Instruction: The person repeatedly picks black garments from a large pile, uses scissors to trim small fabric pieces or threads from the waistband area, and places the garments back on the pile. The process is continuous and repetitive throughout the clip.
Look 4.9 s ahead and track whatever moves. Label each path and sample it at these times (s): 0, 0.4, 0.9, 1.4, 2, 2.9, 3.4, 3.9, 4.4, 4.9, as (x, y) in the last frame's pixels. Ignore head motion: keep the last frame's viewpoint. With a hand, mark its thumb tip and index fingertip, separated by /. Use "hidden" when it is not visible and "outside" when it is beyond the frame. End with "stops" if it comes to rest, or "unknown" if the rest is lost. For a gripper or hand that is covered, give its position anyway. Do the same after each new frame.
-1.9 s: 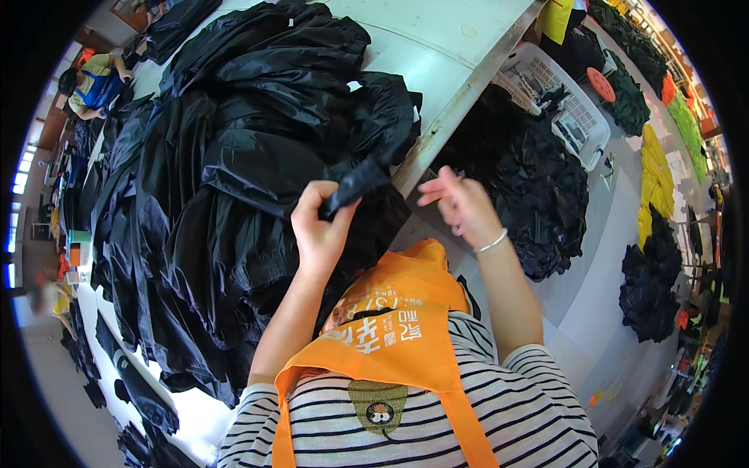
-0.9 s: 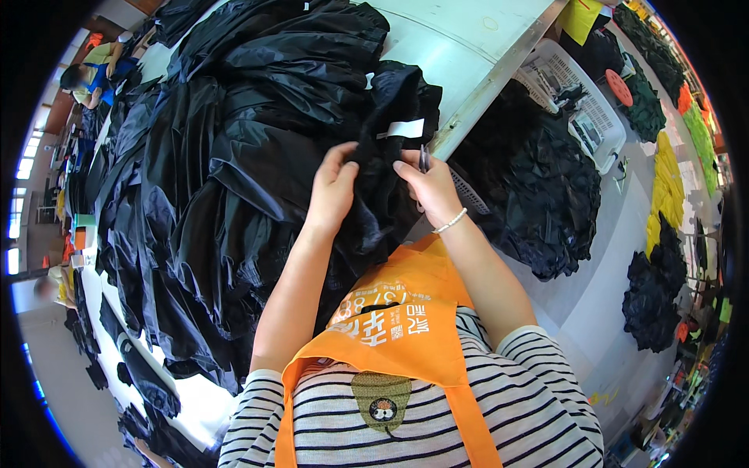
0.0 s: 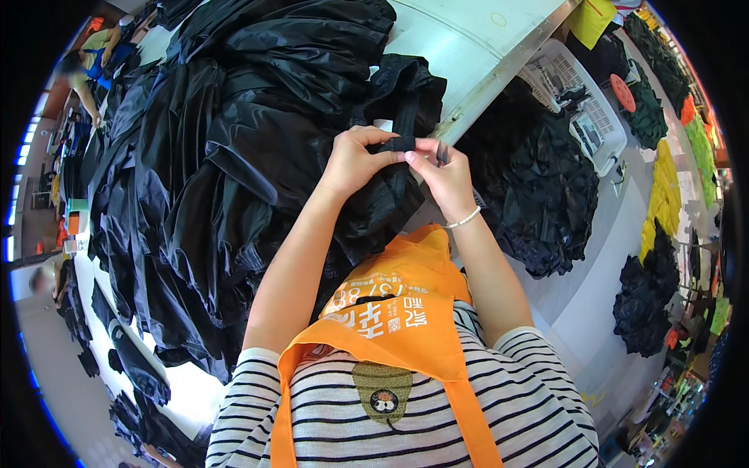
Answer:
small thread scissors: (441, 154) (430, 145) (439, 138) (454, 126) (423, 147) (412, 147) (419, 137) (445, 140) (409, 150) (413, 141)
left hand: (401, 157)/(396, 139) (399, 157)/(397, 144) (398, 153)/(390, 145) (393, 154)/(385, 148) (391, 154)/(388, 148) (391, 158)/(391, 146) (392, 158)/(389, 145) (391, 156)/(386, 148) (392, 157)/(389, 148) (382, 152)/(354, 126)
right hand: (402, 155)/(408, 137) (404, 143)/(407, 141) (406, 146)/(410, 144) (430, 126)/(432, 128) (414, 154)/(415, 146) (408, 156)/(407, 147) (405, 141)/(407, 137) (420, 135)/(427, 137) (404, 154)/(408, 146) (394, 139)/(390, 133)

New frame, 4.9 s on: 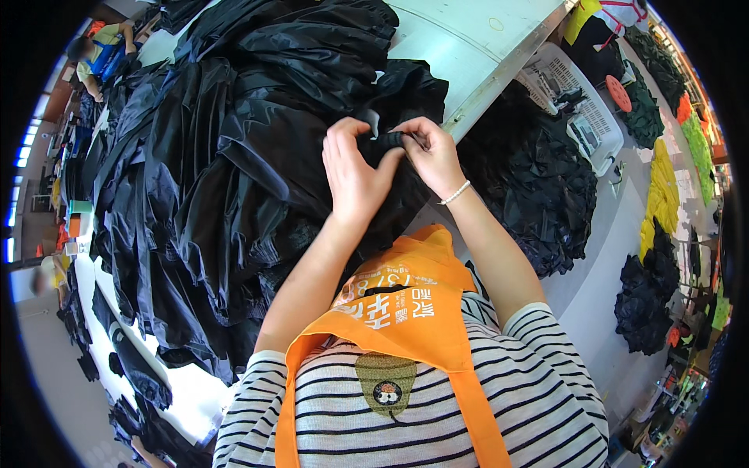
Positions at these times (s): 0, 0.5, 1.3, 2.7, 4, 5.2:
small thread scissors: (418, 139) (416, 123) (422, 142) (421, 149) (446, 123) (456, 184)
black elastic-waist garment: (314, 161) (297, 158) (307, 162) (303, 168) (304, 165) (242, 183)
left hand: (389, 149)/(363, 124) (350, 158)/(367, 139) (384, 164)/(387, 151) (382, 156)/(386, 147) (352, 239)/(350, 236) (331, 252)/(318, 242)
right hand: (400, 138)/(396, 132) (396, 124)/(386, 123) (388, 141)/(390, 142) (391, 139)/(396, 138) (419, 119)/(430, 102) (451, 173)/(440, 163)

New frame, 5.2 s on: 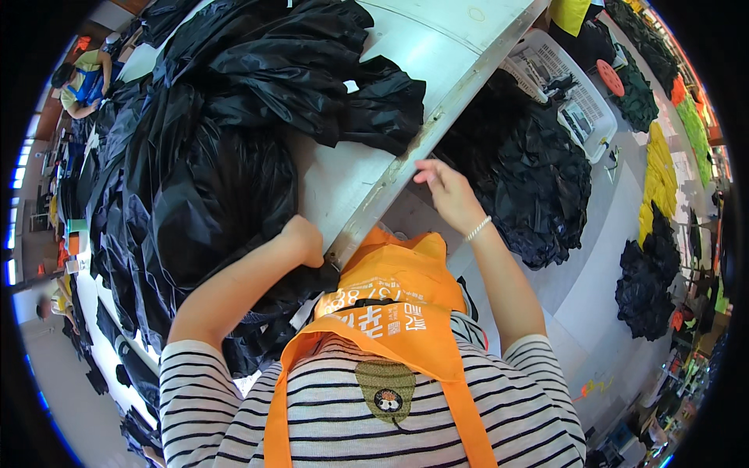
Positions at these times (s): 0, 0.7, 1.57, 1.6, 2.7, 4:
small thread scissors: (435, 187) (439, 154) (421, 160) (421, 161) (427, 163) (402, 149)
black elastic-waist garment: (226, 199) (224, 222) stops
black elastic-waist garment: (369, 111) (373, 131) (365, 138) (365, 138) (346, 138) (315, 147)
left hand: (317, 259)/(305, 249) (380, 159)/(384, 155) (378, 175)/(374, 156) (377, 176)/(374, 156) (330, 157)/(332, 132) (372, 167)/(367, 159)
right hand: (430, 176)/(418, 166) (415, 157)/(418, 153) (408, 166)/(406, 153) (408, 166)/(406, 153) (405, 139)/(418, 160) (387, 150)/(390, 148)

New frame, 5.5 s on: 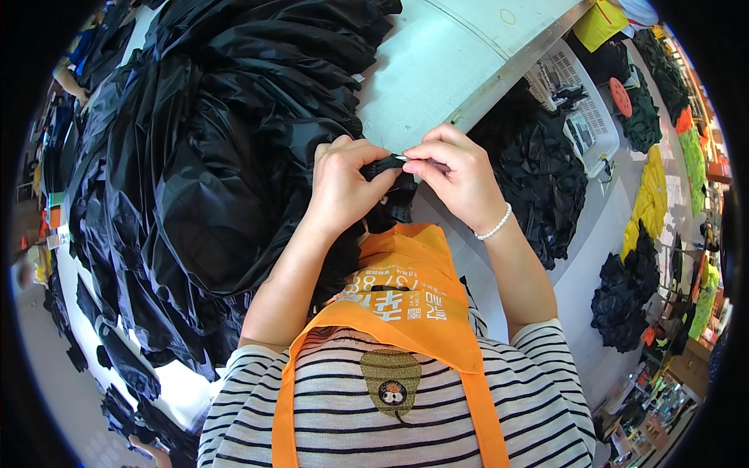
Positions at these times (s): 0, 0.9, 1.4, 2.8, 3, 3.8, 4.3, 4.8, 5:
small thread scissors: (421, 163) (413, 162) (436, 168) (454, 165) (454, 162) (466, 148) (471, 154) (454, 178) (447, 172)
black elastic-waist garment: (328, 143) (326, 144) (361, 155) (359, 122) (352, 122) stops
left hand: (390, 171)/(384, 162) (389, 178)/(385, 167) (371, 129)/(367, 144) (404, 173)/(405, 153) (401, 179)/(406, 161) (400, 178)/(392, 165) (396, 176)/(389, 165) stops
right hand: (409, 170)/(412, 157) (404, 165)/(412, 163) (412, 170)/(419, 156) (424, 168)/(433, 155) (419, 172)/(425, 171) (442, 131)/(442, 135) (440, 143)/(443, 138) (439, 187)/(443, 169) (435, 183)/(437, 166)

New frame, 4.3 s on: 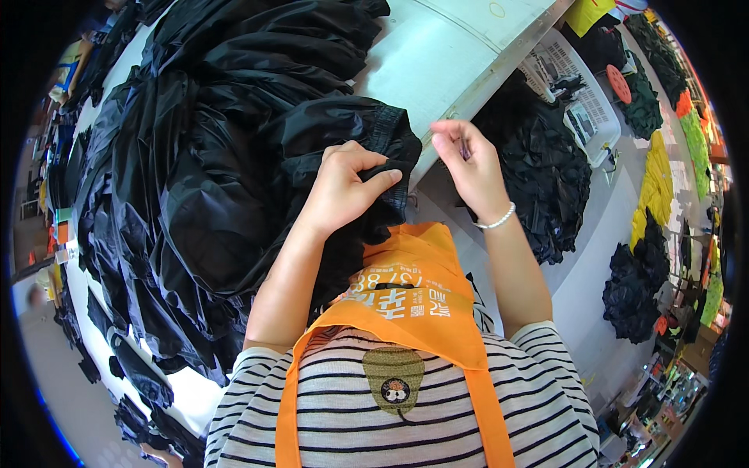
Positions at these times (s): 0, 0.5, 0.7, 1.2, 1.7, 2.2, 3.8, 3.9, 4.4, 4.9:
small thread scissors: (463, 147) (448, 172) (440, 167) (426, 167) (424, 167) (452, 138) (379, 142) (377, 141) (399, 147) (411, 153)
black elastic-waist garment: (343, 129) (344, 129) (343, 129) (342, 130) (343, 130) (344, 129) (323, 122) (321, 121) (313, 121) (322, 124)
left hand: (390, 175)/(384, 164) (392, 169)/(383, 160) (392, 170)/(384, 163) (392, 177)/(388, 168) (391, 180)/(387, 168) (393, 180)/(389, 168) (361, 201)/(369, 178) (362, 204)/(371, 179) (342, 184)/(341, 159) (349, 183)/(357, 165)
right hand: (432, 139)/(435, 133) (434, 183)/(436, 165) (429, 178)/(430, 162) (417, 175)/(414, 162) (411, 180)/(409, 163) (425, 147)/(423, 143) (354, 147)/(349, 138) (343, 142)/(345, 138) (352, 161)/(350, 142) (372, 162)/(375, 158)

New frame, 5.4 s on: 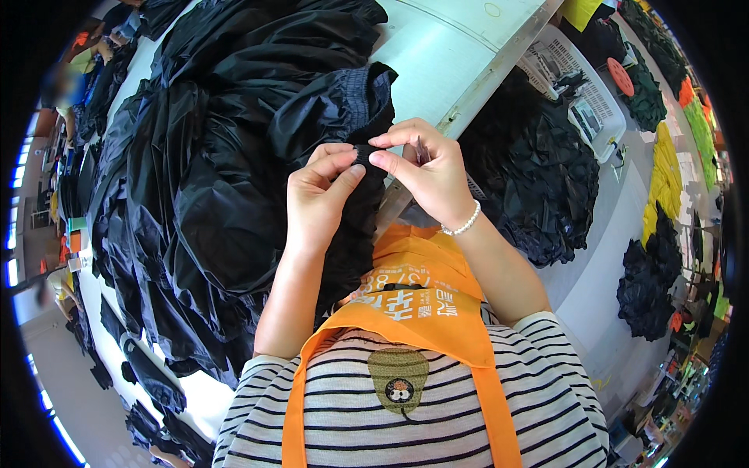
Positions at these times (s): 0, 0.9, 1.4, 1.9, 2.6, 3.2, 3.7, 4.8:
small thread scissors: (421, 152) (411, 153) (394, 155) (441, 170) hidden hidden (413, 84) (422, 99)
black elastic-waist garment: (331, 123) (331, 121) (329, 122) (333, 133) (281, 184) (252, 219) (250, 201) (250, 201)
black elastic-waist garment: hidden hidden hidden hidden hidden (307, 102) (329, 86) (328, 95)
left hand: (359, 171)/(361, 160) (358, 159)/(357, 147) (361, 165)/(361, 155) (368, 214)/(370, 209) (366, 188)/(357, 168) (337, 249)/(330, 246) (383, 199)/(366, 198) (365, 105)/(357, 96)
right hand: (375, 160)/(380, 148) (394, 163)/(399, 146) (379, 161)/(383, 149) (420, 137)/(424, 111) (323, 293)/(295, 258) (345, 121)/(361, 125) (389, 103)/(377, 70) (414, 111)/(415, 96)

